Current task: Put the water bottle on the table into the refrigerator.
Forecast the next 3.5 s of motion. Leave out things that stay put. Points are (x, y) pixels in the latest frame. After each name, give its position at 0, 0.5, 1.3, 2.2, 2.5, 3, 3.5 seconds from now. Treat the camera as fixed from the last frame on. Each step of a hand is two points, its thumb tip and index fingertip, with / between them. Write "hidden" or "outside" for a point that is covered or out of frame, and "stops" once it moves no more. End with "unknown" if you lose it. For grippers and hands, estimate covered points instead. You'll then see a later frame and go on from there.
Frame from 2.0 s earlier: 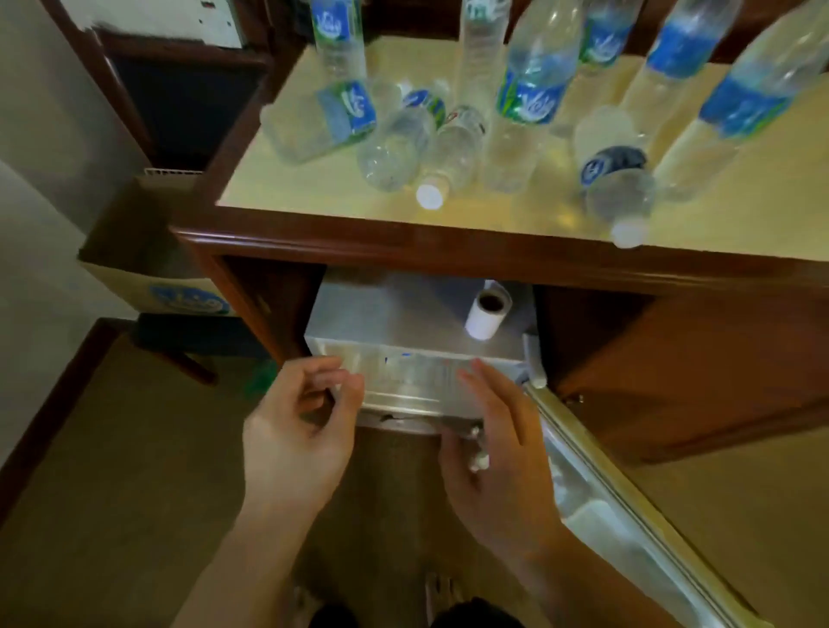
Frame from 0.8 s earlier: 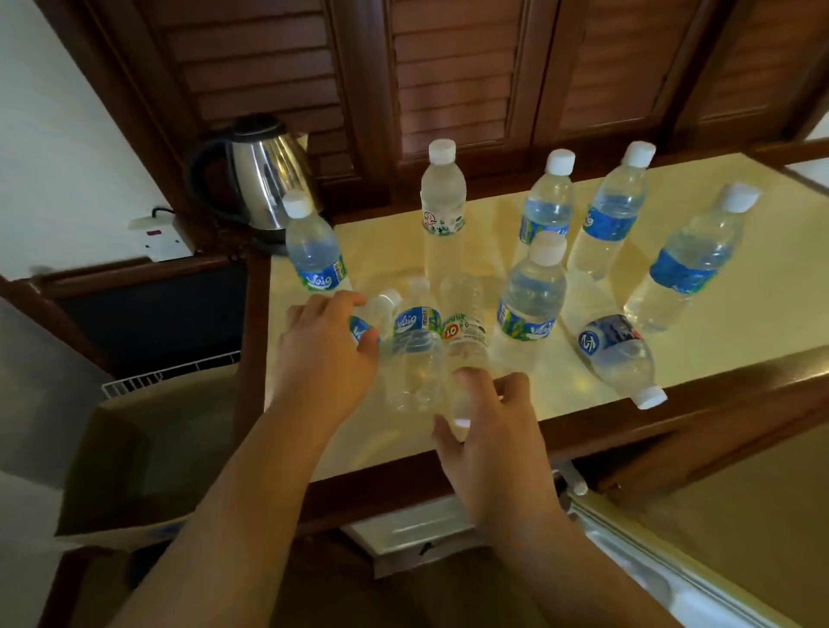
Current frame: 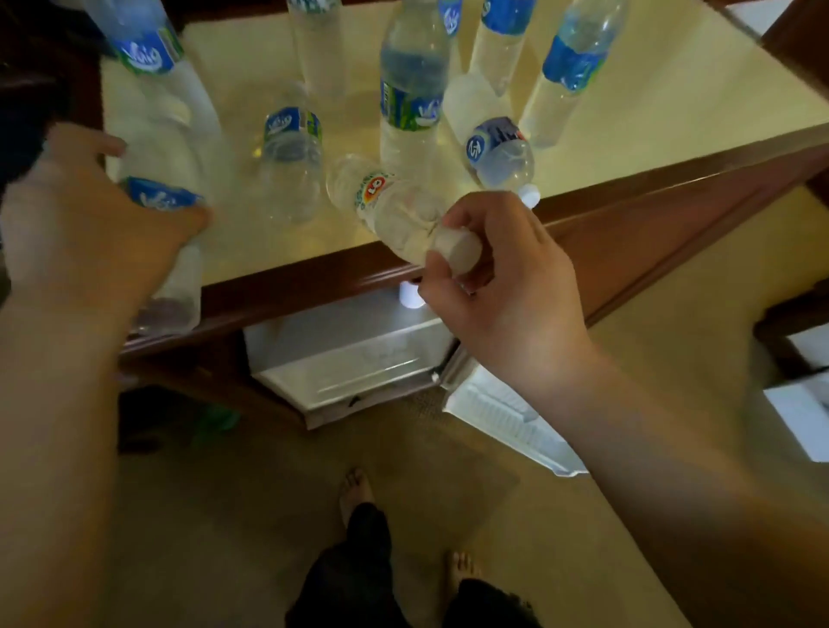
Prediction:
water bottle with blue-green label: (258, 284) (315, 550) (361, 488) (369, 440) (376, 444) (382, 445) (372, 427)
water bottle with white and red label: (389, 207) (523, 498) (427, 449) (404, 355) (406, 341) (407, 337) (409, 333)
right hand: (441, 260)/(459, 233) (547, 485)/(561, 466) (429, 444)/(432, 428) (407, 336)/(412, 324) (407, 330)/(412, 319) (413, 309)/(424, 307) (410, 347)/(404, 343)

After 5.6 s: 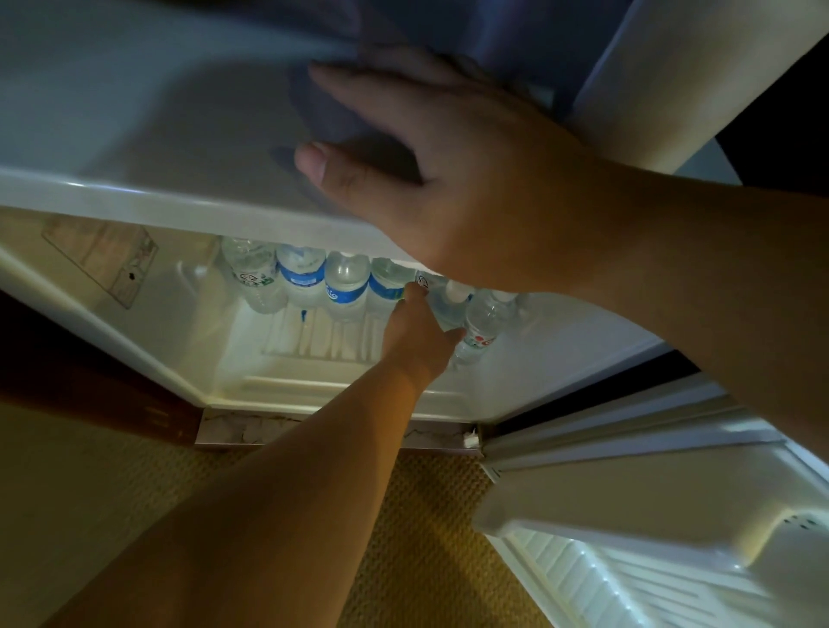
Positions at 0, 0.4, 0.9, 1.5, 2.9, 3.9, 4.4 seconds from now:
water bottle with blue-green label: (448, 311) (430, 337) stops
clear water bottle with blue-green label: hidden hidden hidden hidden hidden (350, 399) (368, 333)
water bottle with blue-green label: hidden hidden hidden hidden hidden (293, 374) (319, 338)
left hand: (466, 328)/(429, 293) (452, 371)/(404, 326) unknown

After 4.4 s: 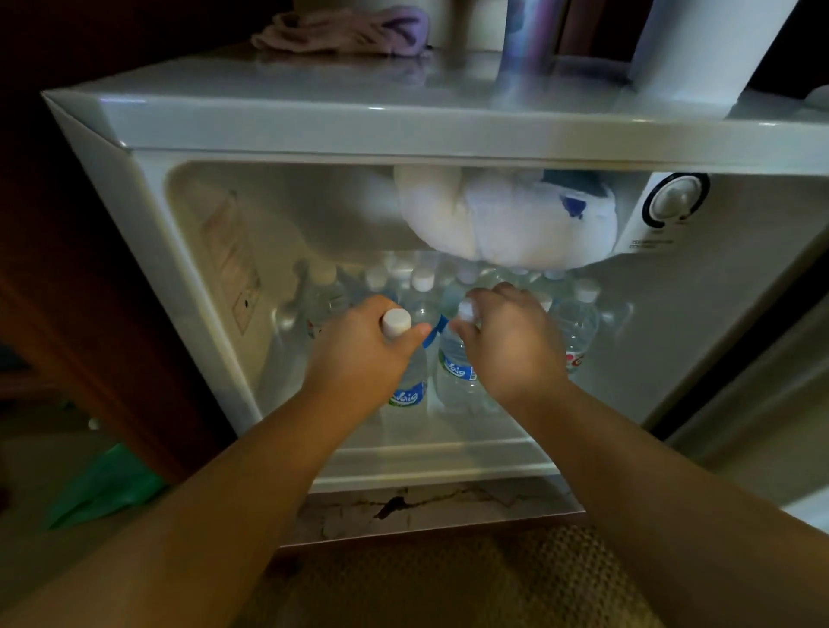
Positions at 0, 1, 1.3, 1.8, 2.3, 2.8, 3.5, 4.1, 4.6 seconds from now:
clear water bottle with blue-green label: (457, 363) (474, 351) stops
water bottle with blue-green label: (408, 375) (423, 368) stops
left hand: (423, 324)/(400, 328) (446, 313)/(425, 318) (454, 316)/(428, 315) (456, 380)/(421, 338) unknown
right hand: (459, 316)/(473, 312) (500, 40)/(493, 47) (485, 47)/(494, 95) (494, 58)/(483, 77) unknown

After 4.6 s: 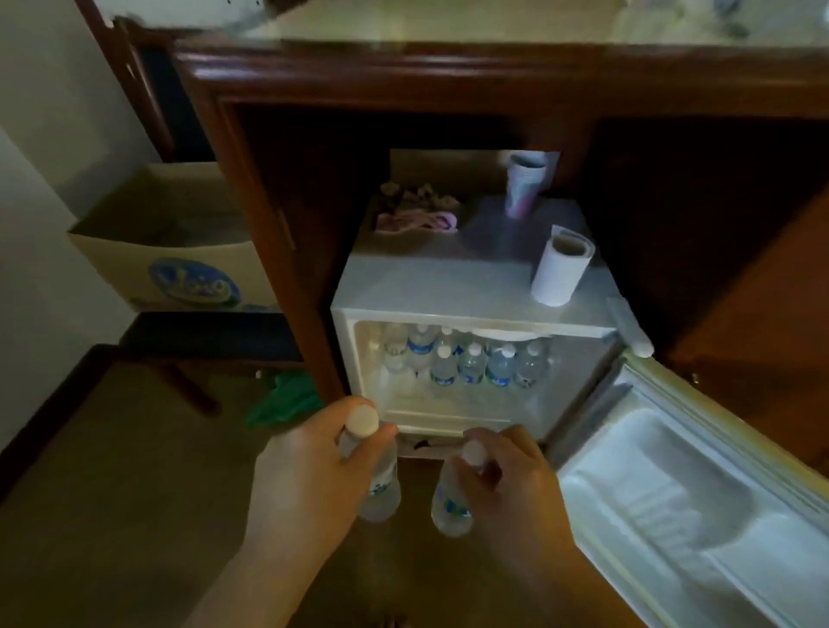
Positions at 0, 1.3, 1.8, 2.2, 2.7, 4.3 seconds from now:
water bottle with white and green label: (373, 469) (386, 415) (387, 397) (395, 371) (396, 376) hidden
water bottle with blue-green label: (457, 492) (416, 373) stops
left hand: (392, 426)/(382, 428) (394, 394)/(388, 391) (396, 373)/(387, 365) (398, 360)/(392, 357) (396, 353)/(394, 345) unknown
right hand: (458, 468)/(456, 449) (414, 349)/(420, 339) (436, 289)/(447, 270) (441, 290)/(446, 276) (438, 291)/(443, 277) unknown

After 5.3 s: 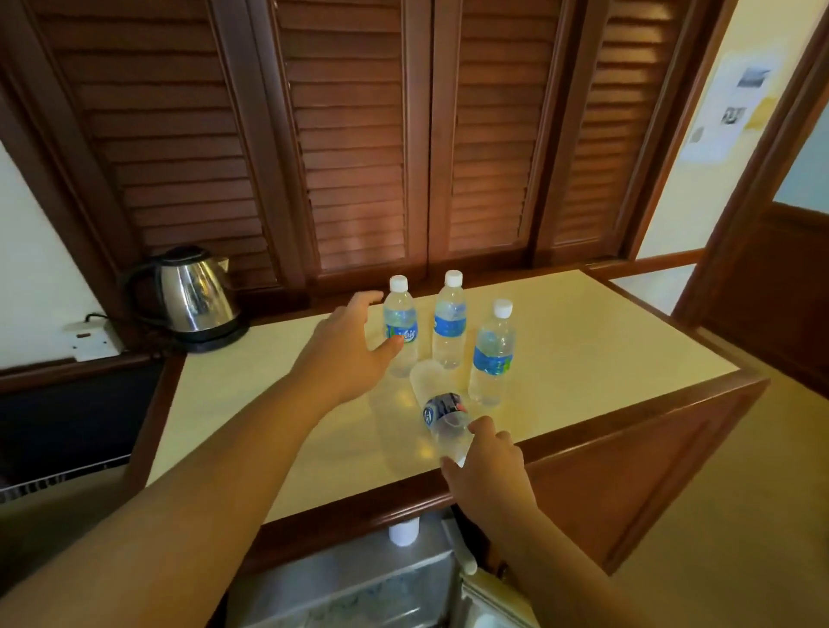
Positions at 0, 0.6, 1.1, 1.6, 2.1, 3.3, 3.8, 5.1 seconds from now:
water bottle with blue-green label: (400, 326) (406, 347) (401, 491) outside outside outside outside outside
water bottle with dark navy label: (442, 409) (457, 405) (508, 571) outside outside outside outside outside
left hand: (404, 335)/(381, 292) (412, 315)/(399, 307) (397, 464)/(385, 440) outside outside outside outside outside
right hand: (444, 456)/(470, 427) (480, 432)/(489, 416) (540, 538)/(549, 514) outside outside outside outside outside

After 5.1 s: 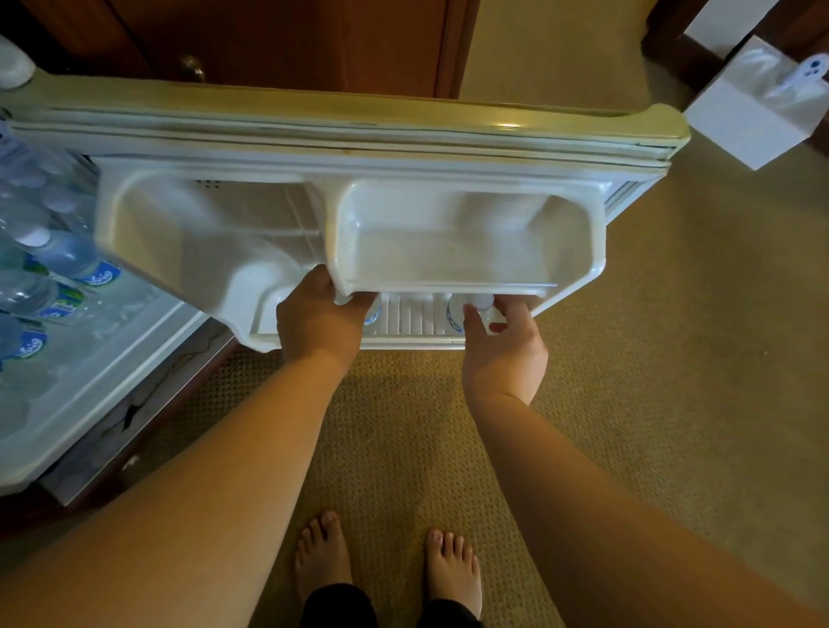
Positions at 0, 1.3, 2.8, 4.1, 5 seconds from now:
water bottle with blue-green label: (363, 308) hidden hidden (394, 318) (394, 318)
water bottle with dark navy label: (466, 311) hidden hidden (439, 320) (439, 320)
water bottle with blue label: hidden hidden hidden (230, 481) (269, 465)
water bottle with blue label: hidden hidden hidden (301, 313) (330, 307)

